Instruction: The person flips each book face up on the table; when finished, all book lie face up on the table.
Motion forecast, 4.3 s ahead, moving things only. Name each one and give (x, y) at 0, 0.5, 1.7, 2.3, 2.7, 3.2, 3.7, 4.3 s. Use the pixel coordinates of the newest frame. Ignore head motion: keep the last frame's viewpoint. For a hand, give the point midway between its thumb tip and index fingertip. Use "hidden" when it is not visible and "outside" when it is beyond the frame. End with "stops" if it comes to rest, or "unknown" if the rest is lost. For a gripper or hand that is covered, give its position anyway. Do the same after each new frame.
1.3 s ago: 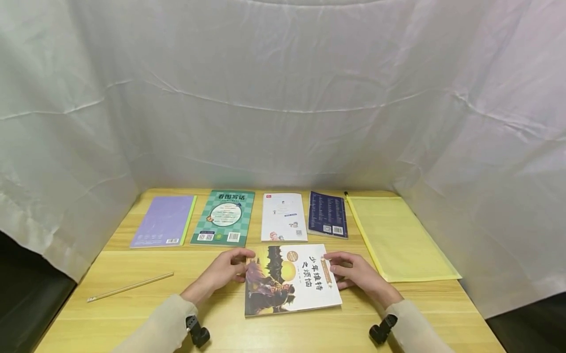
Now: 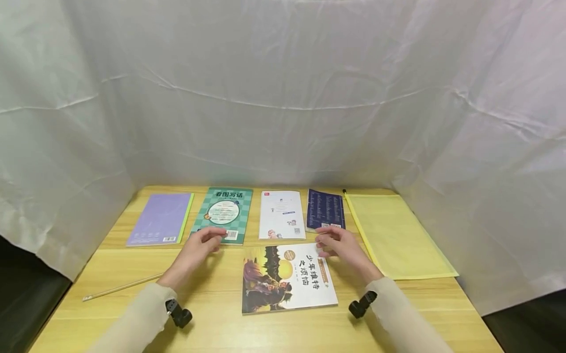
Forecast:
left hand: (225, 234) (206, 225) (201, 230) (194, 226) (191, 225) (194, 223) (198, 225) (198, 225)
right hand: (320, 233) (289, 219) (245, 226) (243, 226) (243, 226) (241, 224) (242, 229) (248, 226)

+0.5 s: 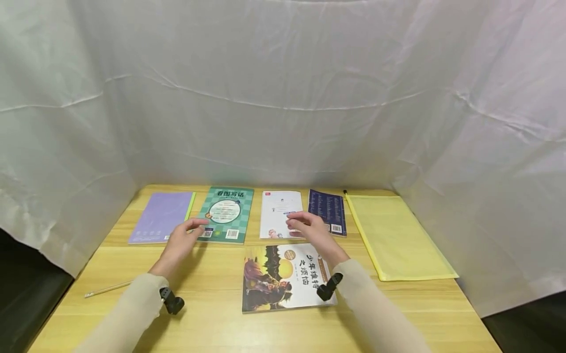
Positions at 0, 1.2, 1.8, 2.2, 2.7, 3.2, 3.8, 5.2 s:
green checkered workbook: (224, 214) (224, 214) (224, 213) (223, 212) (225, 210) (223, 213) (226, 216) (248, 228)
left hand: (207, 224) (202, 228) (195, 225) (193, 224) (195, 222) (199, 224) (200, 224) (212, 227)
right hand: (289, 219) (246, 226) (244, 225) (244, 225) (242, 223) (243, 228) (249, 226) (279, 221)

